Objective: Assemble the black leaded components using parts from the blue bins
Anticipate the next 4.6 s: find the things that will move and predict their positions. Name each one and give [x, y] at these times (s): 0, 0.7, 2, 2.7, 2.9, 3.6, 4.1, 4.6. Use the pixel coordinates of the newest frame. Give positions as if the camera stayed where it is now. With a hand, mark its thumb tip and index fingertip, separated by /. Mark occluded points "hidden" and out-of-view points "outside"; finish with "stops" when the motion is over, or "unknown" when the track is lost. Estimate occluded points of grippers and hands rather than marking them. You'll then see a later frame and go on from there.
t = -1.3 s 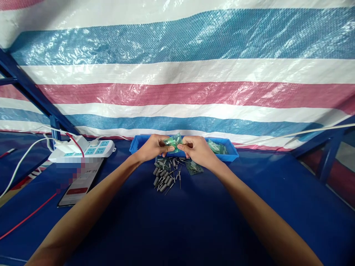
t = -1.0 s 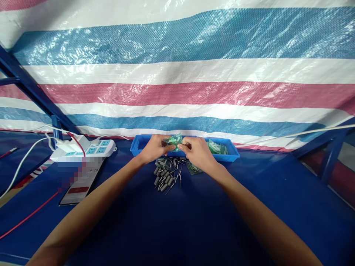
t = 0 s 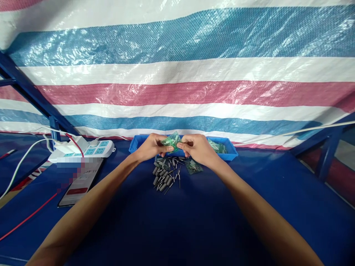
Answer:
clear bag of green parts: [172, 141] [172, 140] [170, 142] [171, 142] [171, 141] [174, 142] [175, 144] [223, 145]
left hand: [175, 150]/[170, 151] [175, 146]/[171, 148] [172, 148]/[166, 151] [174, 149]/[170, 151] [175, 146]/[169, 150] [171, 139]/[166, 144] [175, 142]/[170, 146] [169, 132]/[172, 136]
right hand: [178, 144]/[186, 151] [177, 145]/[187, 151] [174, 147]/[185, 154] [177, 145]/[186, 152] [176, 145]/[186, 151] [177, 145]/[185, 150] [177, 143]/[186, 148] [227, 141]/[226, 141]

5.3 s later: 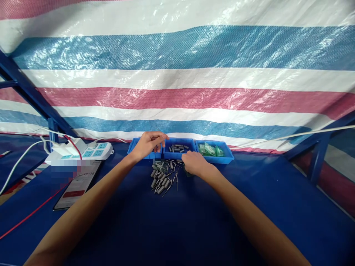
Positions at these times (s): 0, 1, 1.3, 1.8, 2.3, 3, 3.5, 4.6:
left hand: [167, 136]/[169, 141] [175, 149]/[175, 147] [175, 144]/[169, 153] [175, 144]/[178, 144] [170, 139]/[174, 136] [174, 143]/[174, 136] [173, 141]/[173, 144] [174, 141]/[174, 143]
right hand: [187, 164]/[184, 162] [185, 151]/[183, 156] [181, 146]/[182, 153] [179, 146]/[184, 155] [180, 145]/[183, 153] [178, 146]/[178, 151] [180, 143]/[182, 151] [179, 149]/[184, 158]

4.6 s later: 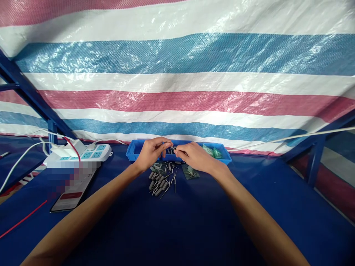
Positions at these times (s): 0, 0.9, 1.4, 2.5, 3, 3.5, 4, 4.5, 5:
left hand: [171, 144]/[172, 145] [172, 144]/[173, 139] [169, 142]/[164, 153] [170, 143]/[171, 143] [169, 142]/[171, 140] [173, 146]/[172, 141] [171, 145]/[167, 149] [157, 131]/[154, 135] [154, 133]/[154, 134]

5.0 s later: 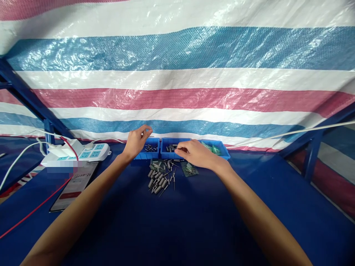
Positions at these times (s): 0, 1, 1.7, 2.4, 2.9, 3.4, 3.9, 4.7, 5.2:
clear bag of green and pale parts: [189, 168] [189, 170] [174, 145] stops
left hand: [152, 131]/[152, 132] [149, 139]/[153, 136] [159, 136]/[162, 136] [172, 148]/[168, 152] [173, 148]/[170, 150] [173, 148]/[170, 152] [172, 147]/[167, 153] [168, 143]/[163, 151] [169, 143]/[162, 150]
right hand: [176, 150]/[181, 158] [183, 172]/[188, 167] [179, 145]/[180, 151] [175, 147]/[180, 152] [175, 145]/[183, 152] [176, 146]/[183, 153] [173, 147]/[178, 153] [173, 145]/[176, 151] [172, 146]/[177, 151]

